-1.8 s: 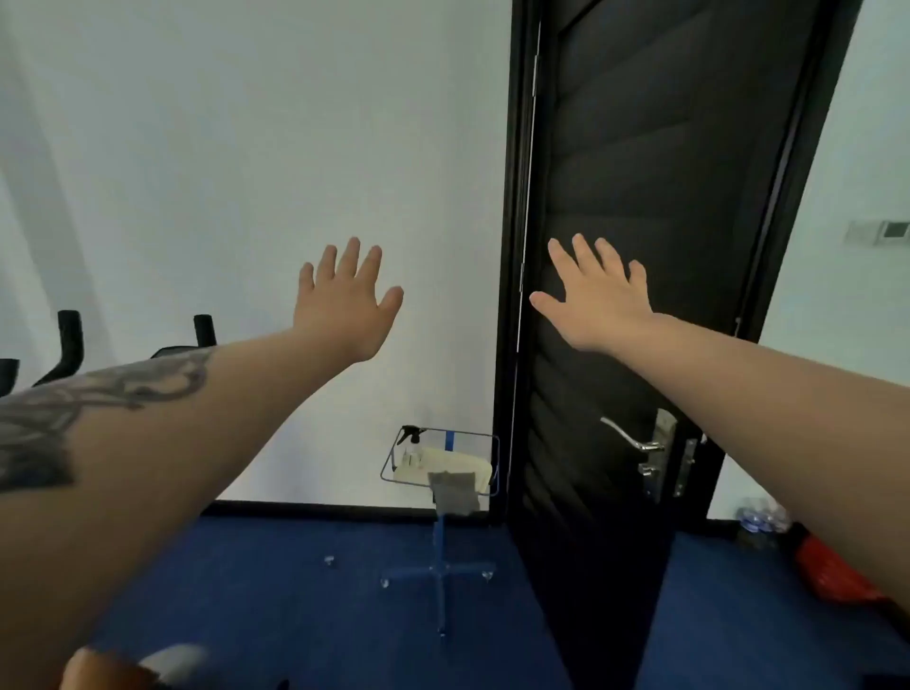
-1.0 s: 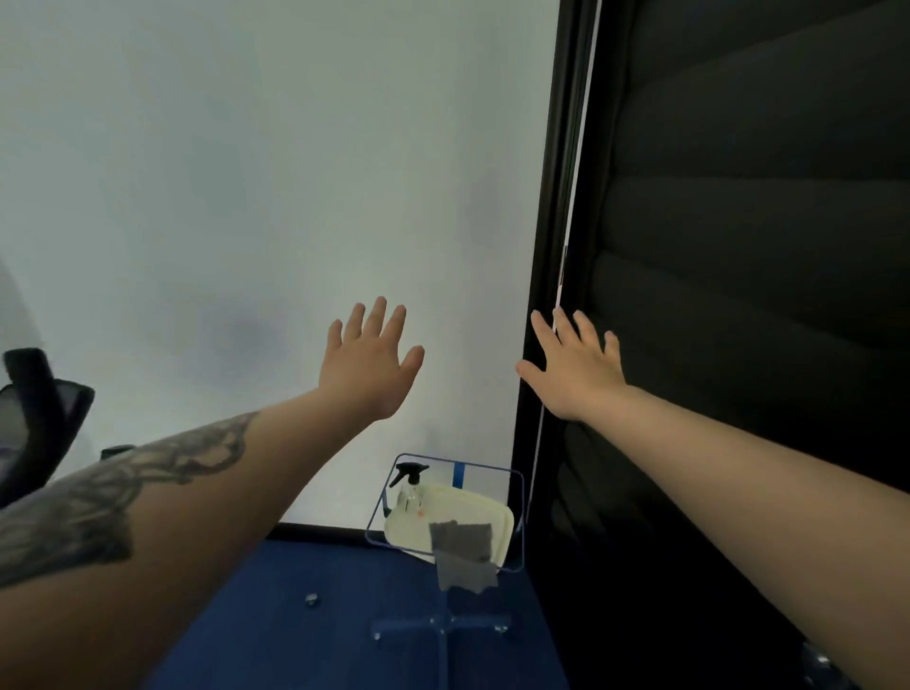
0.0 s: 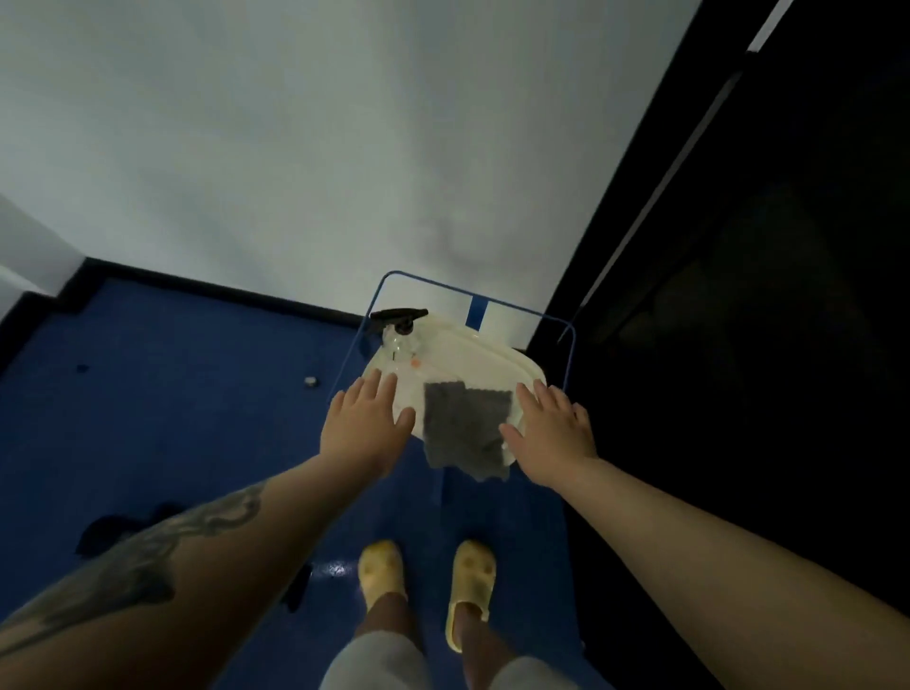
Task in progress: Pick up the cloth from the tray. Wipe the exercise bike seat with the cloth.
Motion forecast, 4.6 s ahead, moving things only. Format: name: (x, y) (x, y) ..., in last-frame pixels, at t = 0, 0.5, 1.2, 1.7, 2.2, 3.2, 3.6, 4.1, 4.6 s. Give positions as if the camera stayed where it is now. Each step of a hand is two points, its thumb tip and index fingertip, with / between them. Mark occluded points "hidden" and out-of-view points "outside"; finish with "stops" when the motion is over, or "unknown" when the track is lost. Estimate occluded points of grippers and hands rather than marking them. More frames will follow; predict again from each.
grey cloth: (465, 427) (465, 427) (460, 427) (470, 408) (386, 291) hidden hidden hidden hidden
left hand: (411, 402)/(391, 364) (417, 433)/(405, 409) (421, 443)/(413, 420) (385, 383)/(382, 356) (207, 301)/(191, 250) unknown
right hand: (502, 416)/(522, 375) (460, 443)/(475, 418) (451, 453)/(461, 454) (471, 380)/(484, 387) (364, 243)/(377, 248) unknown

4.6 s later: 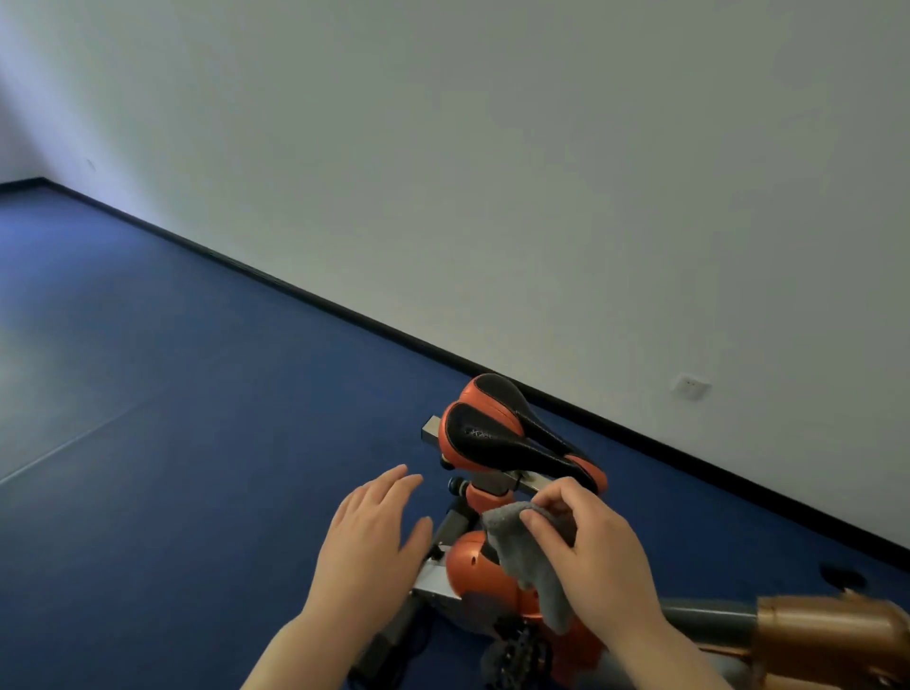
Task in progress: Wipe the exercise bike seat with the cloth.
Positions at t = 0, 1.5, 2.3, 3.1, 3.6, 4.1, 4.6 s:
grey cloth: (520, 549) (493, 420) (504, 431) (557, 451) (544, 440) (505, 424) (497, 407)
left hand: (430, 508)/(422, 458) (437, 408)/(446, 387) (454, 406)/(468, 389) (487, 411)/(482, 381) (487, 413)/(483, 385) (485, 414)/(479, 381) (483, 413)/(472, 380)
right hand: (524, 515)/(534, 518) (446, 424)/(460, 399) (453, 431)/(466, 408) (538, 447)/(570, 429) (549, 428)/(568, 420) (509, 399)/(526, 381) (500, 383)/(503, 360)

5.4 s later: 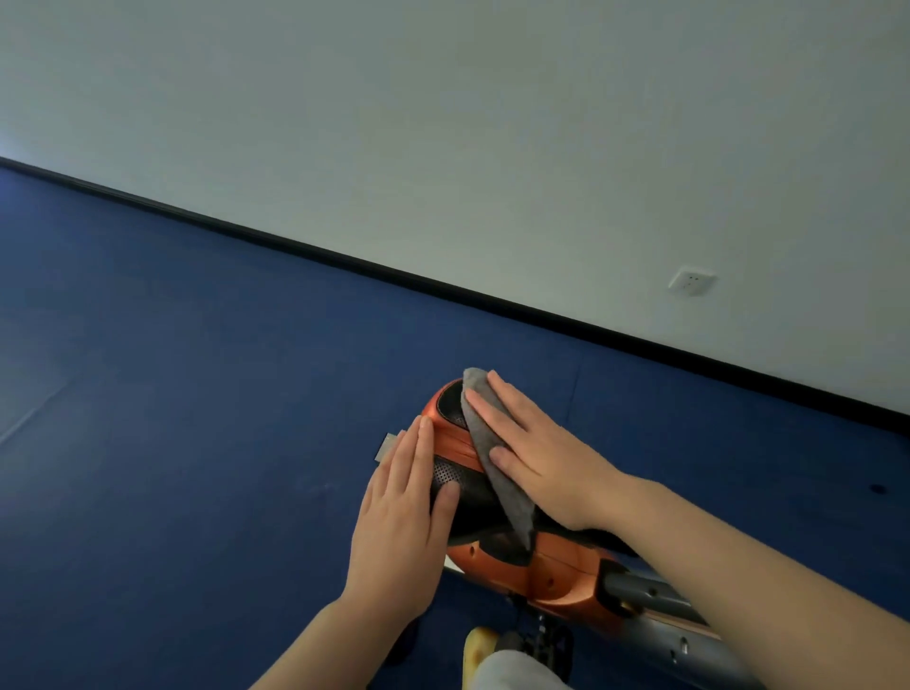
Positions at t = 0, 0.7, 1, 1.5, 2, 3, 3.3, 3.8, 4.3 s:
grey cloth: (495, 452) (450, 434) (493, 467) (556, 484) (643, 532) (508, 493) (437, 478) (422, 493) (445, 490)
left hand: (451, 483)/(425, 417) (429, 488)/(435, 418) (421, 481)/(428, 403) (412, 452)/(438, 393) (483, 443)/(511, 395) (438, 415)/(493, 407) (428, 417)/(490, 409) (499, 453)/(542, 441) (503, 453)/(542, 445)
right hand: (488, 448)/(469, 386) (448, 398)/(447, 360) (509, 418)/(527, 382) (495, 427)/(528, 392) (567, 478)/(593, 445) (485, 496)/(518, 459) (376, 465)/(421, 439) (413, 461)/(463, 516) (450, 485)/(507, 526)

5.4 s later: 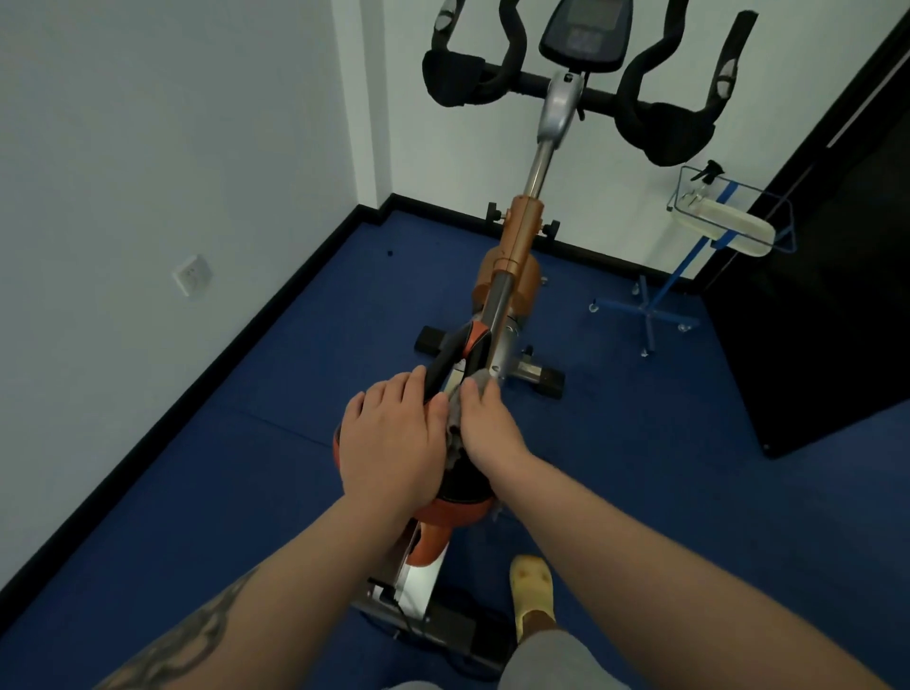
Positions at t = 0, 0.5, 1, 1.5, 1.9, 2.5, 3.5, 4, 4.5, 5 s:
grey cloth: (458, 408) (459, 377) (464, 353) (477, 365) (447, 409) (391, 423) (417, 408) (458, 376) (480, 341) (479, 451)
left hand: (438, 393)/(422, 371) (434, 390)/(422, 371) (400, 378)/(380, 376) (369, 395)/(355, 391) (414, 435)/(361, 418) (439, 456)/(379, 443) (432, 449)/(368, 428) (417, 407)/(376, 384) (426, 392)/(417, 359) (414, 390)/(417, 364)
right hand: (469, 374)/(484, 365) (466, 359)/(495, 344) (463, 324)/(452, 308) (455, 348)/(423, 355) (410, 391)/(381, 396) (351, 426)/(329, 461) (370, 407)/(335, 425) (418, 368)/(407, 392) (471, 309)/(449, 327) (479, 414)/(476, 387)

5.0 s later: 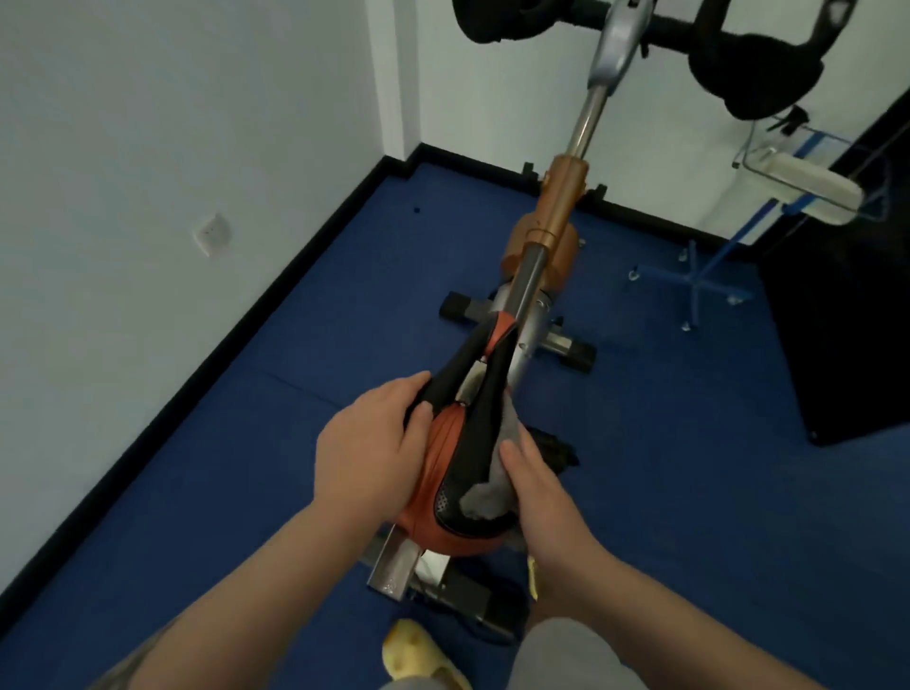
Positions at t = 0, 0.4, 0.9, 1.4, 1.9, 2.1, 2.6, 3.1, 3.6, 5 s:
grey cloth: (498, 469) (504, 488) (498, 514) (488, 538) (444, 536) (471, 522) (450, 536) (392, 508) (339, 461) (362, 487)
left hand: (425, 398)/(431, 366) (422, 399)/(429, 371) (417, 403)/(426, 372) (418, 402)/(433, 374) (426, 404)/(437, 366) (426, 399)/(444, 363) (461, 439)/(511, 400) (459, 443)/(512, 452) (457, 441)/(509, 454) (460, 433)/(508, 454)
right hand: (499, 430)/(497, 394) (510, 457)/(512, 416) (507, 490)/(513, 446) (506, 522)/(521, 475) (485, 530)/(545, 521) (510, 514)/(551, 496) (468, 527)/(535, 519) (385, 490)/(436, 547) (341, 453)/(359, 524) (367, 467)/(401, 541)

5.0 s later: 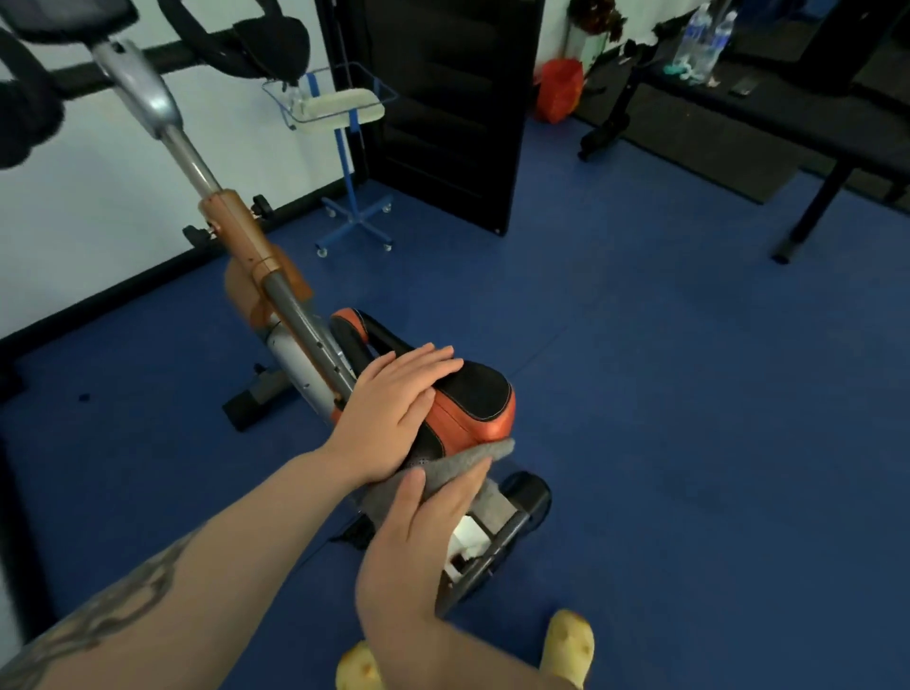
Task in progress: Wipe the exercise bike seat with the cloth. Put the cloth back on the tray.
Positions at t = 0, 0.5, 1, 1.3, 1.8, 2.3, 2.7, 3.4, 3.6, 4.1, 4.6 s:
grey cloth: (438, 471) (449, 452) (471, 438) (513, 445) (659, 388) (712, 270) (717, 206) (652, 76) (604, 74) (502, 29) (446, 2)
left hand: (429, 381)/(461, 354) (426, 381)/(460, 355) (427, 383)/(461, 355) (433, 384)/(463, 357) (528, 375)/(513, 349) (575, 272)/(552, 255) (607, 190)/(585, 178) (594, 87)/(572, 84) (550, 79)/(529, 79) (445, 27)/(428, 25) (396, 5)/(384, 5)
right hand: (424, 460)/(493, 451) (433, 456)/(500, 433) (496, 400)/(518, 368) (503, 407)/(509, 374) (642, 358)/(622, 338) (698, 245)/(678, 235) (702, 191)/(682, 174) (643, 68)/(630, 64) (594, 62)/(578, 58) (493, 20)/(480, 10) outside

